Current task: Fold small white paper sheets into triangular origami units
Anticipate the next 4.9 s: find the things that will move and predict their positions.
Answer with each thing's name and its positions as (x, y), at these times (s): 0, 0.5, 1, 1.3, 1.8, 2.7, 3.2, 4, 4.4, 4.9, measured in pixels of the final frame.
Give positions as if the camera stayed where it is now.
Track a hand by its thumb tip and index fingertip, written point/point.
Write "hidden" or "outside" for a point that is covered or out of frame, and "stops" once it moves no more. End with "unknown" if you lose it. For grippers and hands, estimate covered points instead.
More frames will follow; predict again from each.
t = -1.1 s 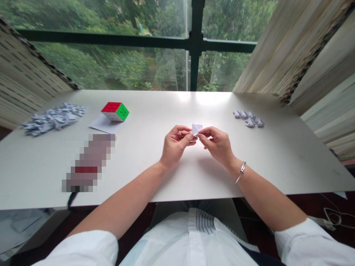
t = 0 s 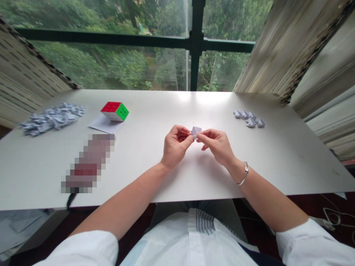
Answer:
left hand: (196, 137)/(189, 135) (197, 136)/(188, 134) (192, 132)/(181, 131) (194, 134)/(184, 132) (196, 135)/(188, 133) (196, 136)/(187, 131) (198, 137)/(188, 131) (194, 134)/(190, 130) (192, 131)/(189, 131) (193, 134)/(190, 135)
right hand: (197, 136)/(198, 138) (199, 134)/(204, 133) (204, 128)/(205, 127) (199, 133)/(200, 134) (200, 132)/(200, 136) (199, 134)/(197, 136) (198, 134)/(198, 138) (200, 134)/(201, 134) (200, 135)/(201, 136) (198, 138)/(199, 138)

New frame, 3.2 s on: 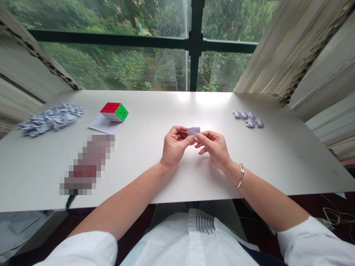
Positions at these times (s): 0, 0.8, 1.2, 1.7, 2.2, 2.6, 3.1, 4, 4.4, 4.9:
small folded white paper: (194, 132) (195, 135) (195, 136) (194, 139) (192, 141) (192, 141) (192, 142) (194, 145) stops
left hand: (197, 137)/(187, 132) (193, 135)/(189, 131) (192, 132)/(189, 131) (193, 134)/(190, 135) (193, 133)/(191, 136) (194, 134)/(191, 136) (195, 136)/(191, 136) (197, 140)/(195, 140) stops
right hand: (197, 135)/(198, 138) (200, 135)/(200, 135) (199, 135)/(201, 137) (197, 138)/(198, 138) (198, 141)/(194, 140) (198, 142)/(193, 140) (195, 140)/(196, 142) (196, 145)/(198, 146) (196, 146)/(199, 148) (196, 143)/(198, 146)

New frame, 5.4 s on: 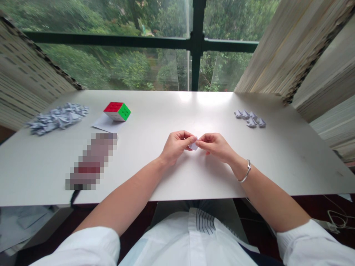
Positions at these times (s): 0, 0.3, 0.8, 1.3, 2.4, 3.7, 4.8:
small folded white paper: (194, 145) (193, 144) (194, 145) (194, 142) (197, 136) (199, 135) (199, 140)
left hand: (199, 138)/(195, 141) (198, 137)/(194, 140) (198, 137)/(195, 140) (198, 137)/(195, 139) (195, 132)/(196, 132) (200, 138)/(196, 136) (198, 140)/(195, 141)
right hand: (195, 142)/(198, 146) (195, 143)/(197, 146) (194, 144)/(198, 147) (195, 142)/(197, 144) (198, 137)/(200, 142) (203, 133)/(202, 131) (201, 137)/(202, 139)

